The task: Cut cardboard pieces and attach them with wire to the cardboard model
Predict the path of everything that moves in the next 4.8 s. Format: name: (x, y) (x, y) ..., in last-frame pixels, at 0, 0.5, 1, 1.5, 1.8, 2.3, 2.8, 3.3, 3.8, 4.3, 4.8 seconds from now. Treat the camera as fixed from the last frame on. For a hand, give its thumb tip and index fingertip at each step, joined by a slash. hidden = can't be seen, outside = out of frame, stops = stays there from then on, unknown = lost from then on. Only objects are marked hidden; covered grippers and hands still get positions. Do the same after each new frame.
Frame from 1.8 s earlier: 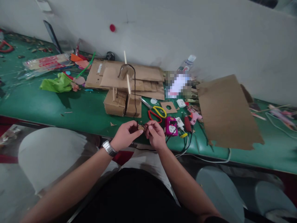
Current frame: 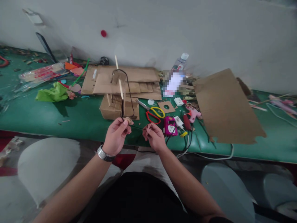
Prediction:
small cardboard disc: (129, 121) (140, 130) (140, 130) (141, 130) (141, 130) (140, 129) (138, 129) (138, 128) (138, 129) (139, 132) (139, 133)
left hand: (129, 122)/(125, 123) (140, 131)/(136, 135) (141, 131)/(137, 132) (139, 129)/(139, 131) (141, 131)/(139, 131) (141, 132)/(138, 130) (141, 131)/(138, 130) (140, 130)/(136, 129) (139, 131)/(138, 128) (140, 136)/(140, 135) (140, 136)/(139, 135)
right hand: (147, 128)/(149, 129) (137, 138)/(139, 125) (139, 135)/(140, 126) (142, 132)/(142, 127) (142, 132)/(143, 128) (139, 135)/(140, 128) (138, 135)/(138, 127) (137, 134)/(139, 127) (145, 132)/(144, 129) (146, 130)/(147, 127) (140, 134)/(142, 128)

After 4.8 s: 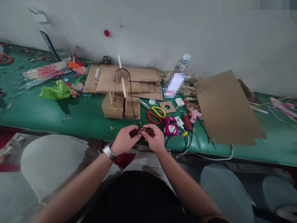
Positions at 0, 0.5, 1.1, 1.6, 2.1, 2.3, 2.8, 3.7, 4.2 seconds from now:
small cardboard disc: (140, 131) (141, 130) (128, 120) (138, 126) (141, 129) (144, 128) (142, 131) (136, 124) (134, 123)
left hand: (141, 134)/(140, 134) (141, 132)/(140, 129) (130, 121)/(126, 116) (136, 128)/(137, 125) (139, 132)/(141, 129) (135, 130)/(138, 124) (139, 131)/(141, 126) (137, 124)/(138, 127) (135, 122)/(136, 128)
right hand: (141, 132)/(143, 127) (142, 132)/(143, 127) (140, 135)/(137, 130) (149, 128)/(150, 120) (143, 130)/(143, 131) (146, 129)/(146, 130) (145, 133)/(144, 131) (147, 127)/(145, 126) (151, 117)/(149, 111)

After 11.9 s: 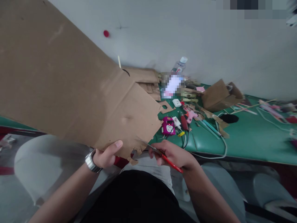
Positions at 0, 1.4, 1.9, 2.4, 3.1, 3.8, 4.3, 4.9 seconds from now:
red and yellow scissors: (160, 154) (158, 138) (153, 140) (156, 140) (157, 141) (178, 128) (190, 133) (241, 151)
large cardboard sheet: (67, 84) hidden (61, 148) (63, 123) (63, 126) (72, 130) (78, 133) (249, 91)
right hand: (153, 166)/(152, 159) (145, 136)/(152, 139) (145, 139)/(149, 140) (151, 140)/(147, 133) (146, 136)/(150, 137) (170, 126)/(170, 130) (181, 125)/(182, 131) (245, 140)/(248, 146)

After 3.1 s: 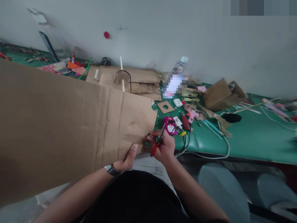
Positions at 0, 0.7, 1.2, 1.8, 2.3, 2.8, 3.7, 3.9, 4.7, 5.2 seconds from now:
red and yellow scissors: (158, 141) (179, 128) (191, 133) (244, 151) (241, 143) (193, 133) (151, 134) (149, 139) (146, 149) (147, 149)
large cardboard sheet: (65, 127) (74, 131) (80, 134) (252, 90) (208, 113) (202, 115) stops
small cardboard cutout: hidden (165, 127) hidden hidden hidden hidden (142, 132) (138, 130) stops
right hand: (147, 136)/(151, 137) (171, 127)/(171, 130) (182, 125)/(183, 131) (248, 140)/(252, 145) (231, 136)/(238, 141) (183, 128)/(188, 129) (142, 131)/(145, 135) (139, 138)/(144, 140) (138, 149)/(142, 152) (140, 147)/(141, 152)

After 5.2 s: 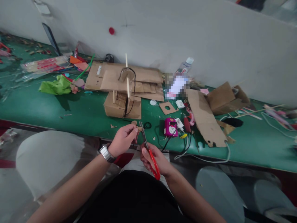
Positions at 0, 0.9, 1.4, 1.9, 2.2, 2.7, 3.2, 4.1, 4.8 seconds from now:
red and yellow scissors: (148, 150) (149, 151) (147, 151) (145, 149) (145, 149) (148, 148) (153, 144) (156, 142) (145, 152)
small cardboard cutout: (140, 129) (138, 130) (139, 129) (138, 130) (138, 130) (139, 128) (144, 133) (147, 138) (138, 130)
left hand: (138, 129)/(135, 137) (136, 128)/(134, 137) (137, 127)/(138, 135) (137, 127)/(138, 134) (141, 128)/(138, 136) (139, 126)/(140, 130) (143, 131)/(142, 133) (147, 137)/(147, 138) (137, 127)/(135, 130)
right hand: (141, 147)/(142, 152) (141, 148)/(144, 155) (138, 150)/(142, 155) (135, 147)/(139, 151) (135, 149)/(141, 152) (138, 150)/(144, 150) (143, 141)/(146, 141) (144, 140)/(150, 141) (134, 153)/(140, 152)

